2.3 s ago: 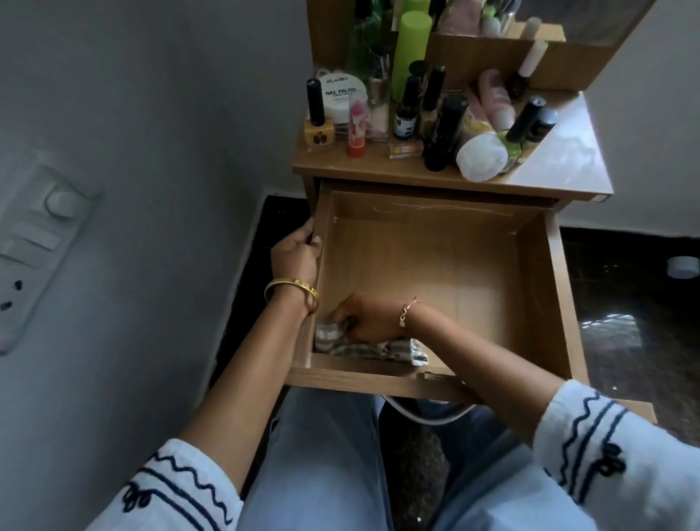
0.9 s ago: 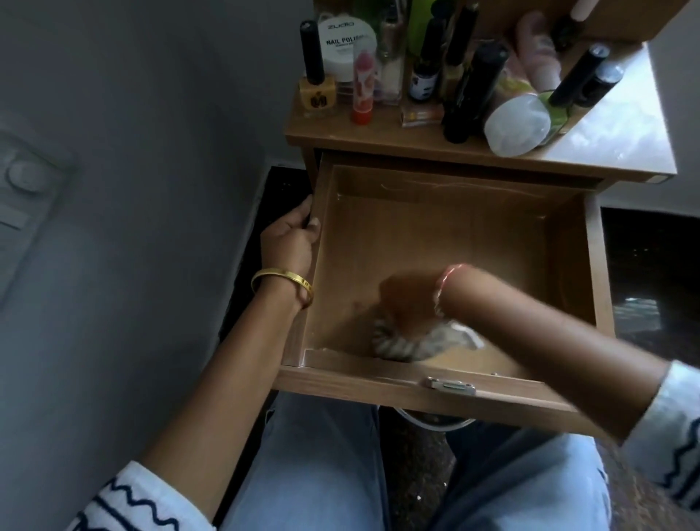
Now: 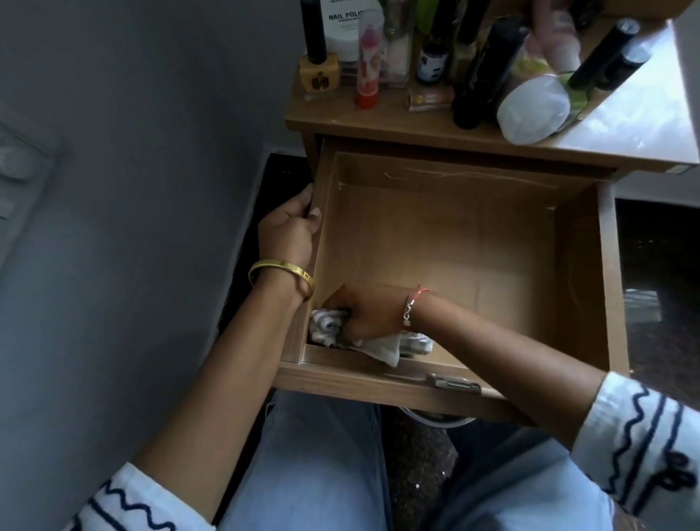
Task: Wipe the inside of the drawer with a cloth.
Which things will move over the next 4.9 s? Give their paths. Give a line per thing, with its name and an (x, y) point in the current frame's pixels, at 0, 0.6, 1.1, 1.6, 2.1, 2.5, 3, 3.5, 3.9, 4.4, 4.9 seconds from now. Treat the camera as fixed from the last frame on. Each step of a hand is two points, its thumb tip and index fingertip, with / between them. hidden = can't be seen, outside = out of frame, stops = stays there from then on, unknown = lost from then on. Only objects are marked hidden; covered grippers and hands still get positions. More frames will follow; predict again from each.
checkered cloth: (361, 339) (332, 330) (493, 356) (480, 366) (371, 342) (385, 324) (518, 364) (405, 341) (584, 283) (593, 296) (574, 223)
right hand: (341, 337)/(334, 333) (336, 332)/(322, 327) (442, 364)/(435, 360) (452, 358)/(457, 369) (336, 320)/(330, 321) (346, 310)/(351, 319) (487, 341)/(491, 358) (407, 330)/(404, 332) (500, 311)/(504, 290) (524, 325)/(523, 316) (523, 260)/(511, 252)

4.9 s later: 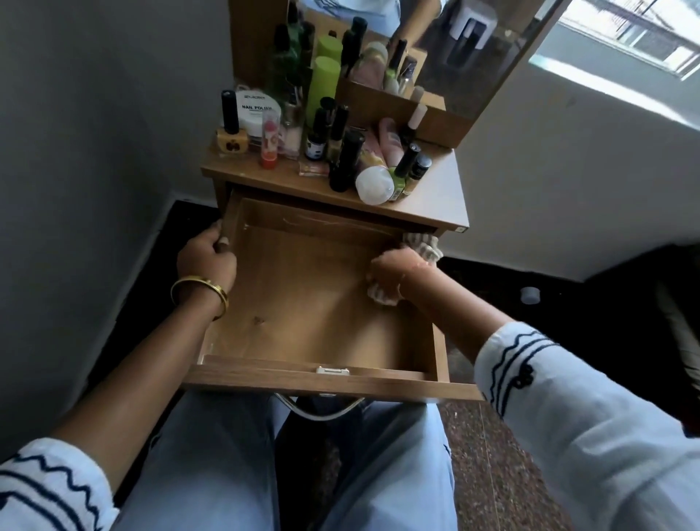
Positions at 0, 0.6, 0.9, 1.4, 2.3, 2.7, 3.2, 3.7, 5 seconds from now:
checkered cloth: (410, 261) (373, 326) (385, 273) (359, 237) (231, 336) (279, 257) (318, 295) (356, 333) (335, 352)
right hand: (381, 286)/(375, 282) (369, 305)/(367, 294) (395, 259)/(421, 245) (351, 246)/(385, 236) (237, 335)/(233, 299) (257, 241)/(259, 226) (397, 264)/(399, 262) (373, 302)/(390, 291) (311, 347)/(320, 351)

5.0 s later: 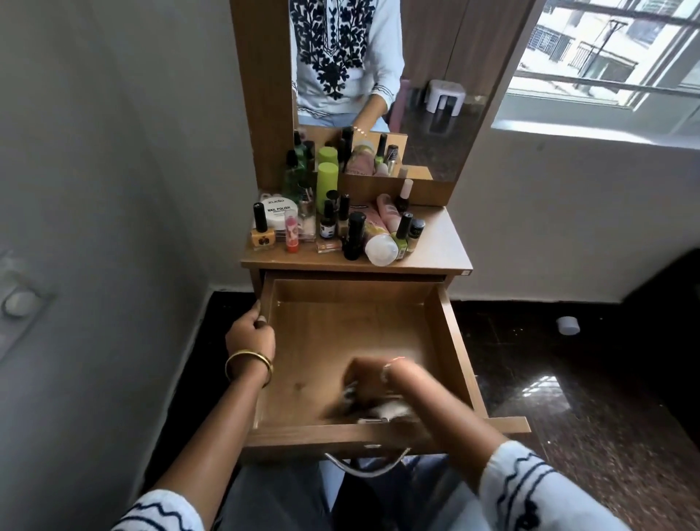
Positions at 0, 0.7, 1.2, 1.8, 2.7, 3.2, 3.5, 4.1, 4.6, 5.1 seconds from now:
checkered cloth: (374, 406) (301, 403) (384, 397) (351, 415) (442, 389) (433, 322) (442, 352) (434, 302) (274, 296) (268, 386)
left hand: (258, 321)/(256, 301) (257, 319)/(258, 300) (258, 318)/(261, 300) (262, 320)/(261, 304) (260, 323)/(264, 307) (261, 326)/(262, 306) (260, 327)/(262, 306) (260, 325)/(258, 307) (259, 321)/(262, 311) (236, 321)/(254, 321)
right hand: (351, 404)/(360, 406) (299, 411)/(301, 413) (385, 396)/(396, 407) (343, 418)/(363, 427) (455, 387)/(445, 373) (438, 346)/(430, 310) (452, 367)/(443, 341) (433, 293)/(423, 302) (276, 292)/(274, 279) (268, 390)/(262, 374)

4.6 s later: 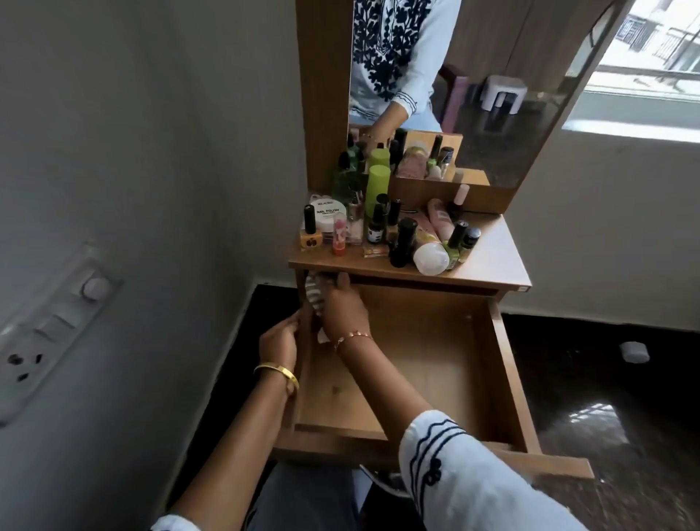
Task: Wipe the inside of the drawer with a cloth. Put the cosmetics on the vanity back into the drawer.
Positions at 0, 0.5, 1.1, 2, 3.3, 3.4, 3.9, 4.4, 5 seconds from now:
checkered cloth: (317, 298) (307, 389) (384, 360) (388, 363) (533, 270) (531, 251) (497, 239) (498, 228) (499, 237)
left hand: (301, 322)/(305, 312) (280, 320)/(296, 321) (322, 328)/(328, 316) (388, 357)/(388, 359) (490, 283)/(495, 272) (495, 275)/(501, 263) (481, 266)/(496, 256) (455, 254)/(474, 246) (436, 256)/(450, 247)
right hand: (320, 294)/(318, 280) (307, 394)/(301, 375) (388, 350)/(383, 325) (394, 344)/(406, 352) (556, 269)/(548, 250) (551, 248)/(544, 231) (494, 280)/(497, 261) (498, 245)/(492, 226) (485, 239)/(481, 221)

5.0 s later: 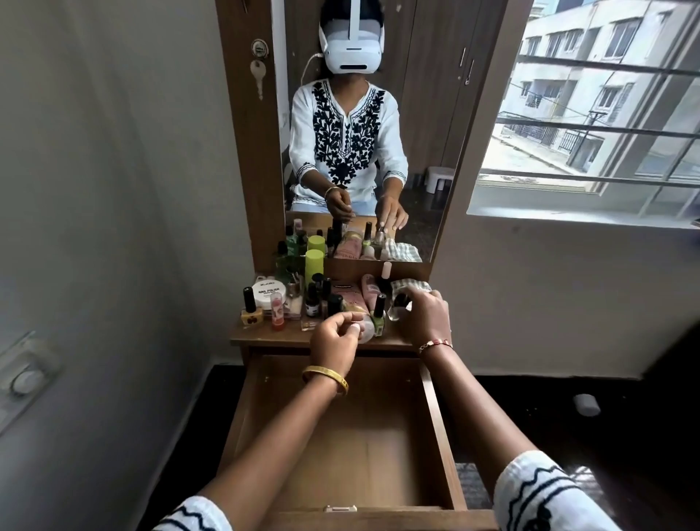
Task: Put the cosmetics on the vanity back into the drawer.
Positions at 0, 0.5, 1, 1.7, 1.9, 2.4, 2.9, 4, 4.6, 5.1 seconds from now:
dark nail polish with wide cap: (398, 307) (357, 315) (334, 315) (237, 400) (236, 398) (227, 400) (237, 397) (259, 395) stops
green nail polish with black cap: (378, 315) (378, 315) (379, 319) (299, 387) (276, 386) (266, 381) hidden (264, 373) stops
left hand: (357, 326)/(367, 318) (372, 321)/(357, 297) (347, 325)/(334, 312) (256, 400)/(247, 390) (249, 401)/(241, 388) (240, 396)/(227, 387) (239, 396)/(247, 386) (233, 408)/(236, 383) (239, 381)/(241, 360) (239, 304)/(228, 287)
right hand: (401, 308)/(398, 293) (363, 290)/(367, 297) (388, 310)/(373, 299) (309, 369)/(304, 360) (283, 373)/(281, 366) (270, 369)/(261, 363) (253, 378)/(251, 365) (264, 397)/(262, 382) (280, 335)/(278, 334) (278, 297)/(272, 280)

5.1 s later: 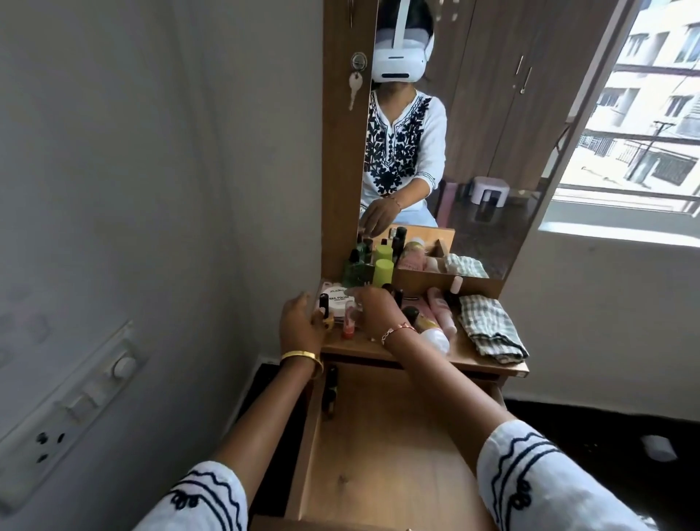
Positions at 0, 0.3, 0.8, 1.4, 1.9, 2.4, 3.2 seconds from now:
yellow nail polish with black cap: (325, 313) (324, 312) (353, 356) (398, 420) (398, 421) (403, 435) (370, 389)
pink and red lip balm tube: (349, 321) (350, 324) (397, 361) (487, 399) (482, 398) stops
left hand: (315, 310)/(304, 292) (328, 314)/(327, 306) (354, 352)/(350, 339) (399, 418)/(394, 401) (401, 419)/(395, 401) (402, 426)/(391, 388) (327, 389)/(327, 366)
right hand: (353, 306)/(346, 288) (360, 311)/(348, 302) (409, 354)/(407, 341) (485, 414)/(490, 406) (484, 403)/(486, 394) (403, 415)/(401, 402) (379, 377)/(383, 377)

